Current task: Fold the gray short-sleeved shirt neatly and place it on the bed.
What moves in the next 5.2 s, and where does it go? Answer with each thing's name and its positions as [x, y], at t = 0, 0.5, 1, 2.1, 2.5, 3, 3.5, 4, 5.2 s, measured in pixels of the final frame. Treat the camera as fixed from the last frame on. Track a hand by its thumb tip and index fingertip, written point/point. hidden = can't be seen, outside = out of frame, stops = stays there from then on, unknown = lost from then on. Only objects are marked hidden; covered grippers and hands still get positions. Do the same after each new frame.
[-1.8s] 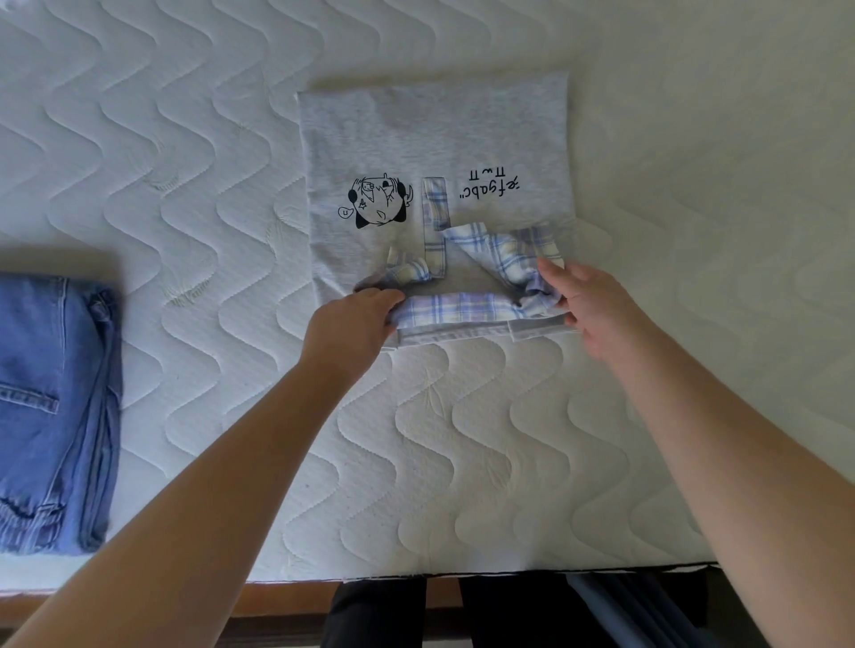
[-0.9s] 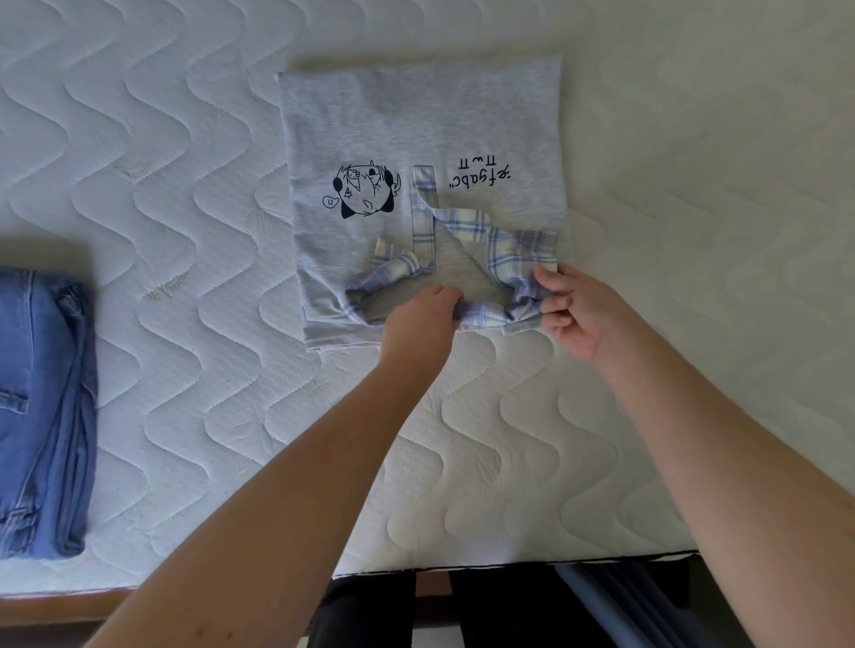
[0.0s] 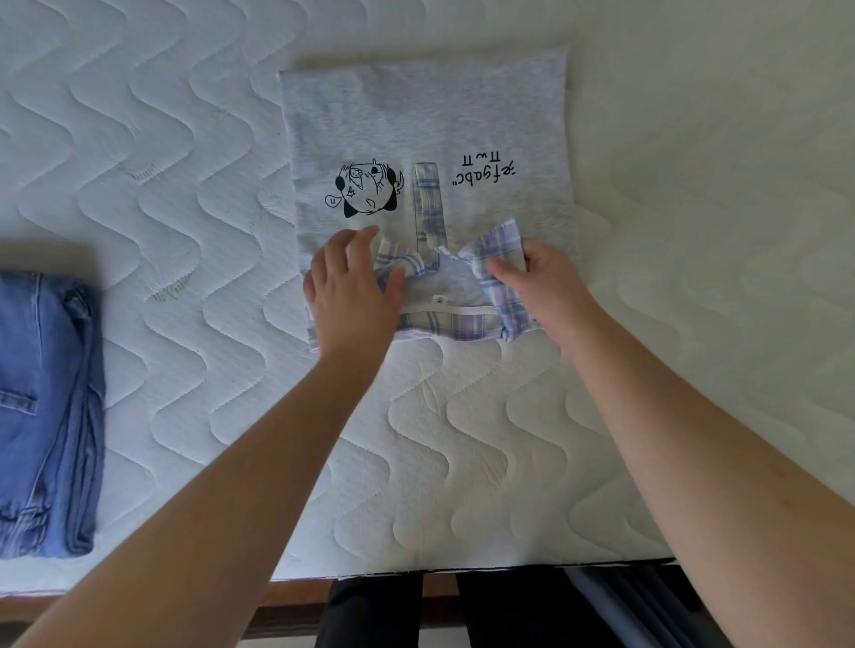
left hand: [397, 269]/[372, 236] [399, 327]/[402, 288] [459, 270]/[447, 253] [456, 266]/[436, 277] [445, 264]/[430, 259] [389, 351]/[385, 308] [364, 334]/[392, 308] [424, 303]/[409, 285] [335, 279]/[304, 243]
right hand: [490, 257]/[485, 257] [476, 266]/[484, 264] [543, 279]/[539, 301] [532, 337]/[543, 332] [515, 312]/[539, 323] [480, 341]/[496, 286] [518, 336]/[500, 299] [457, 294]/[464, 259] [558, 265]/[585, 243]

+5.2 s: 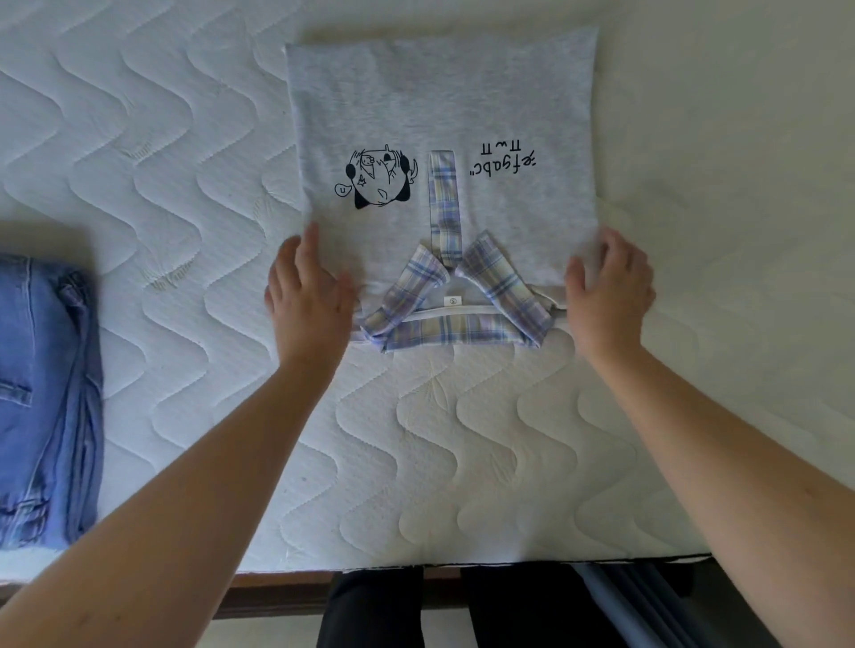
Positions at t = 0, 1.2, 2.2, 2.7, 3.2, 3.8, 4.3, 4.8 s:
gray short-sleeved shirt with plaid collar: [445, 186] [519, 332] [540, 350] [539, 350] [549, 403] [603, 452] outside hidden
left hand: [343, 271]/[311, 232] [491, 493]/[477, 530] [659, 346]/[687, 304] [653, 342]/[657, 314] [629, 324]/[621, 308] [665, 355]/[650, 334] [774, 620]/[699, 496] unknown
right hand: [577, 261]/[605, 238] [690, 356]/[704, 353] [531, 474]/[514, 497] [492, 477]/[493, 475] [632, 515]/[630, 511] [699, 544]/[662, 528] outside unknown

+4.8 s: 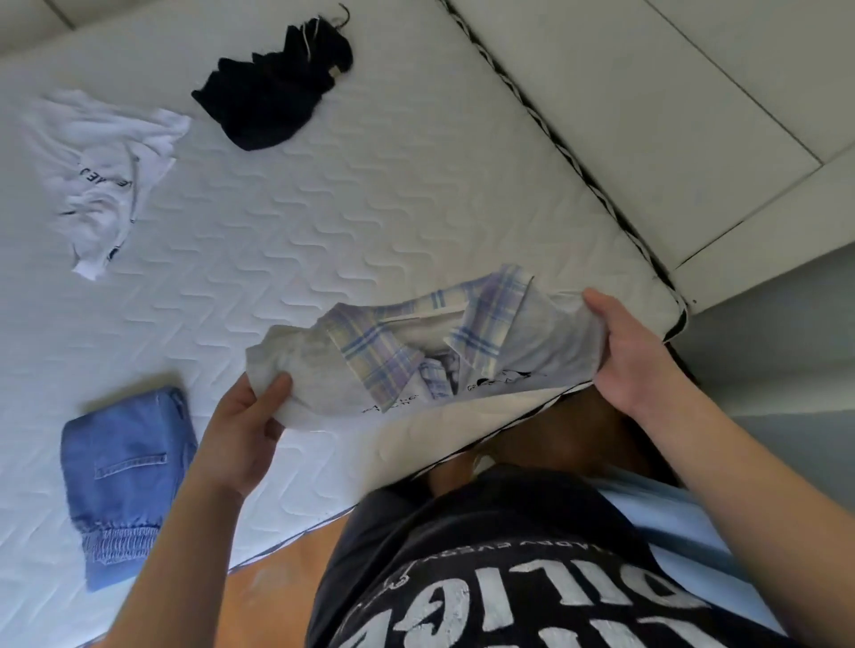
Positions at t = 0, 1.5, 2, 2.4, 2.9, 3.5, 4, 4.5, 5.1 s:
gray short-sleeved shirt with plaid collar: [430, 366] outside outside outside outside outside outside outside outside
left hand: [285, 381]/[297, 358] outside outside outside outside outside outside outside outside
right hand: [574, 293]/[550, 298] outside outside outside outside outside outside outside outside

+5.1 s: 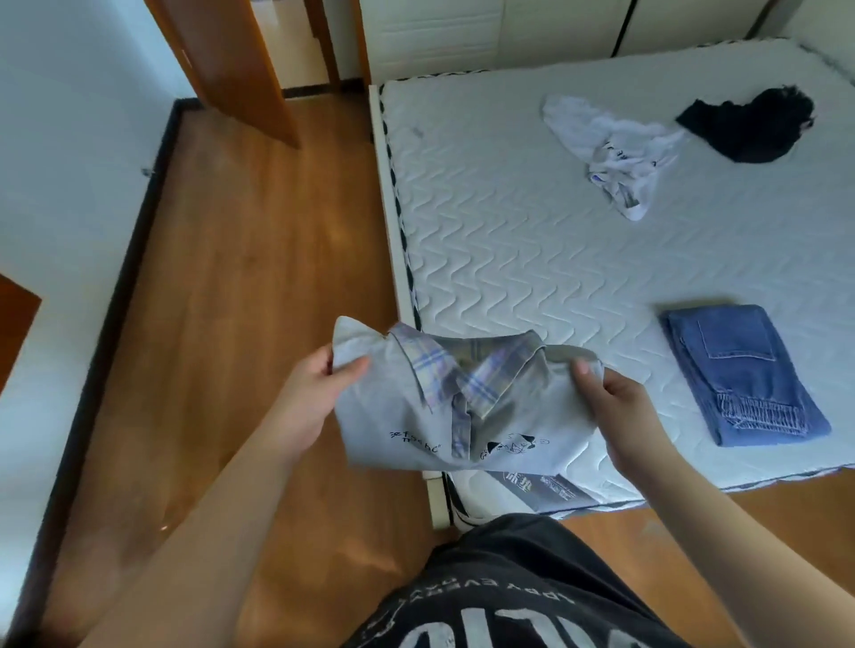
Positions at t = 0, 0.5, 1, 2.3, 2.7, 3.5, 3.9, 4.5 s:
gray short-sleeved shirt with plaid collar: [462, 412] [513, 367] [502, 364] [509, 379] [535, 386] [568, 407] [596, 409] [605, 402]
left hand: [371, 358]/[372, 346] [446, 296]/[452, 288] [484, 280]/[494, 276] [508, 320]/[513, 323] [535, 326]/[543, 328] [602, 333]/[610, 334] [635, 333]/[637, 325] [545, 357]/[545, 356]
right hand: [575, 362]/[565, 391] [627, 359]/[606, 379] [586, 411]/[574, 414] [526, 432]/[537, 437] [572, 442]/[579, 433] [651, 454]/[656, 451] [693, 444]/[696, 453] [593, 457]/[590, 479]

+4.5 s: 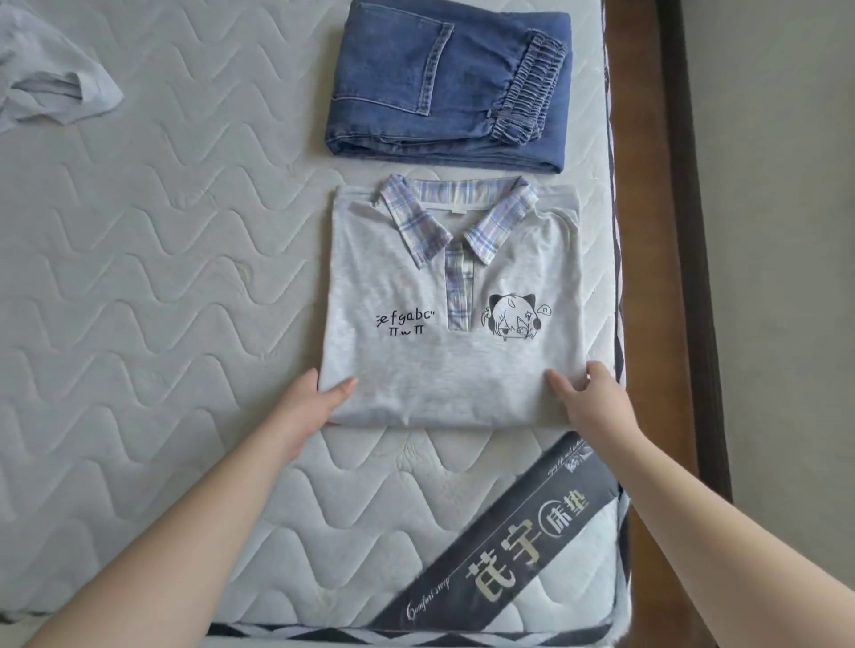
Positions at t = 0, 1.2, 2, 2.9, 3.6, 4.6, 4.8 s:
left hand: [355, 380]/[352, 375] [422, 370]/[417, 337] [391, 372]/[375, 329] [388, 272]/[360, 228] [437, 370]/[426, 327] outside/[414, 609] outside
right hand: [547, 369]/[574, 383] [477, 377]/[482, 337] [518, 357]/[556, 319] [510, 266]/[550, 229] [450, 373]/[466, 328] [541, 642]/[551, 564] outside

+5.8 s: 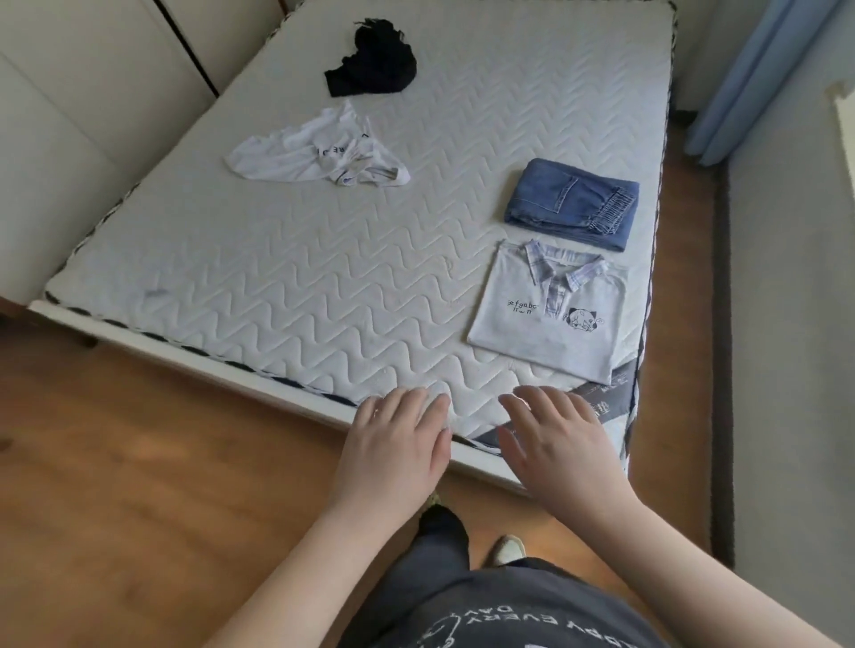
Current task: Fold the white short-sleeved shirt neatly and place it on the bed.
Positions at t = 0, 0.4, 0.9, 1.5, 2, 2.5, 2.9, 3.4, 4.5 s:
left hand: [440, 428]/[437, 401] [256, 539]/[249, 501] outside outside outside outside outside outside outside
right hand: [512, 423]/[515, 409] [329, 510]/[328, 474] outside outside outside outside outside outside outside

